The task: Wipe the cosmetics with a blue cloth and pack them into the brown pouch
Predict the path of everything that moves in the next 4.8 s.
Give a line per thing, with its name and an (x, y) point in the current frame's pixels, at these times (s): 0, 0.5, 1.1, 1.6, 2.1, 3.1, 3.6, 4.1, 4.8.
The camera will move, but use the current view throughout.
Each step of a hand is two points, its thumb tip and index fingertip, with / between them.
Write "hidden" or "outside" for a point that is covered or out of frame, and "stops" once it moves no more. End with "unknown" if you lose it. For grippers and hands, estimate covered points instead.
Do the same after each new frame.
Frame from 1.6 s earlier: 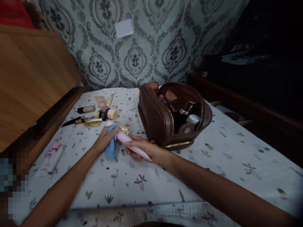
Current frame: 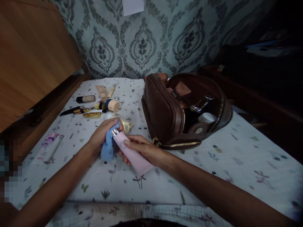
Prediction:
blue cloth: (108, 144) (119, 140) (122, 141) (105, 146) (115, 146) hidden hidden (150, 147) (197, 153)
pink tube with silver cap: (131, 151) (130, 141) (131, 132) (119, 138) (123, 139) (123, 144) (126, 141) (241, 130) hidden
left hand: (122, 119)/(121, 129) (116, 116)/(125, 116) (127, 129)/(131, 122) (115, 144)/(112, 139) (123, 147)/(119, 134) unknown
right hand: (124, 142)/(119, 144) (127, 134)/(122, 132) (124, 138)/(125, 129) (126, 133)/(126, 131) (125, 133)/(132, 137) (120, 147)/(135, 143) (118, 162)/(120, 146) (266, 153)/(209, 137) unknown

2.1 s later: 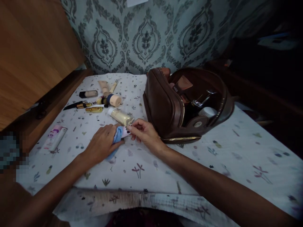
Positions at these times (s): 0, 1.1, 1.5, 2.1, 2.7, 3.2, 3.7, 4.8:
blue cloth: (116, 138) hidden hidden (149, 138) (195, 144) (190, 142) (192, 145) (192, 146)
pink tube with silver cap: (124, 132) (122, 135) (123, 132) (219, 122) hidden hidden hidden (194, 104)
right hand: (126, 126)/(133, 130) (121, 138)/(135, 136) (118, 149)/(121, 136) (256, 137)/(205, 126) unknown

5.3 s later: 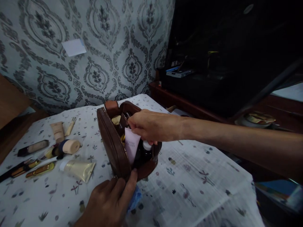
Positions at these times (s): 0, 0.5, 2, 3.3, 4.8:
blue cloth: (135, 199) (135, 197) (134, 201) (63, 190) (55, 197)
pale yellow tube with white cap: (79, 169) (79, 169) (79, 169) (79, 169) (78, 185)
left hand: (124, 192)/(136, 171) (117, 187)/(135, 169) (115, 192)/(139, 170) (66, 171)/(65, 169) (47, 175)/(54, 183)
right hand: (138, 132)/(137, 138) (139, 133)/(140, 139) (140, 121)/(141, 131) (86, 185)/(81, 171) (67, 198)/(80, 176)

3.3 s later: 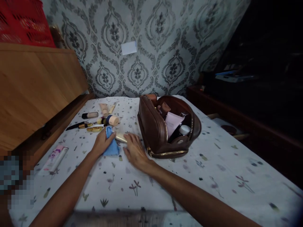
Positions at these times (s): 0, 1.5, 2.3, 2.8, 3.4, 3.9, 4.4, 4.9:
blue cloth: (111, 144) (109, 144) (107, 146) (122, 141) (143, 134) (147, 137) (148, 140) (149, 141)
pale yellow tube with white cap: (121, 137) (123, 144) (122, 141) (120, 135) (180, 107) (176, 91) (157, 97) (151, 103)
left hand: (115, 132)/(113, 132) (109, 128)/(108, 136) (111, 127)/(113, 129) unknown
right hand: (125, 148)/(122, 137) (120, 144)/(123, 139) (124, 140)/(125, 140) (125, 144)/(125, 136) (203, 102)/(191, 105) (184, 84)/(187, 89) (164, 92)/(161, 93) (155, 98)/(153, 97)

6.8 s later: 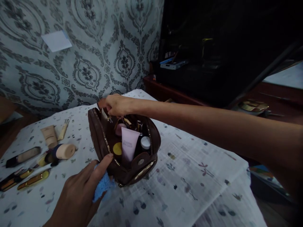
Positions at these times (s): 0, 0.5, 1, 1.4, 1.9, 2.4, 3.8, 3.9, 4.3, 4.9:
pink tube with silver cap: (129, 144) (129, 144) (129, 144) (129, 144) (128, 146) (118, 135) (121, 130) (122, 131) (122, 131) (118, 131)
right hand: (112, 115)/(109, 117) (101, 111)/(107, 114) (107, 116)/(107, 115) (101, 101)/(107, 107) (122, 132)/(128, 132) (118, 114)/(120, 122) (121, 117)/(122, 120) (121, 115)/(121, 118) (122, 120)/(122, 117) (121, 118)/(110, 115)

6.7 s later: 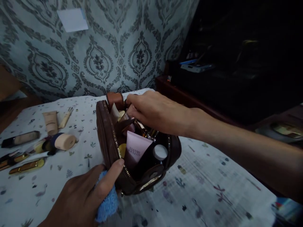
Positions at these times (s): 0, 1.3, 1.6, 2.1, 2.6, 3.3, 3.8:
blue cloth: (107, 201) (62, 148) (57, 151) (68, 146) (47, 179) (49, 185) (38, 193)
beige bottle with navy cap: hidden (59, 145) (56, 150) (61, 144) (46, 185) (44, 186) (35, 202)
left hand: (110, 198)/(119, 161) (63, 136)/(62, 136) (59, 146)/(62, 143) (72, 148)/(69, 136) (60, 173)/(63, 163) (56, 176)/(65, 154) (53, 184)/(63, 168)
right hand: (133, 110)/(130, 112) outside (70, 176)/(71, 151) (77, 167)/(77, 145) (76, 173)/(67, 153) (57, 182)/(70, 159) (60, 190)/(63, 168)

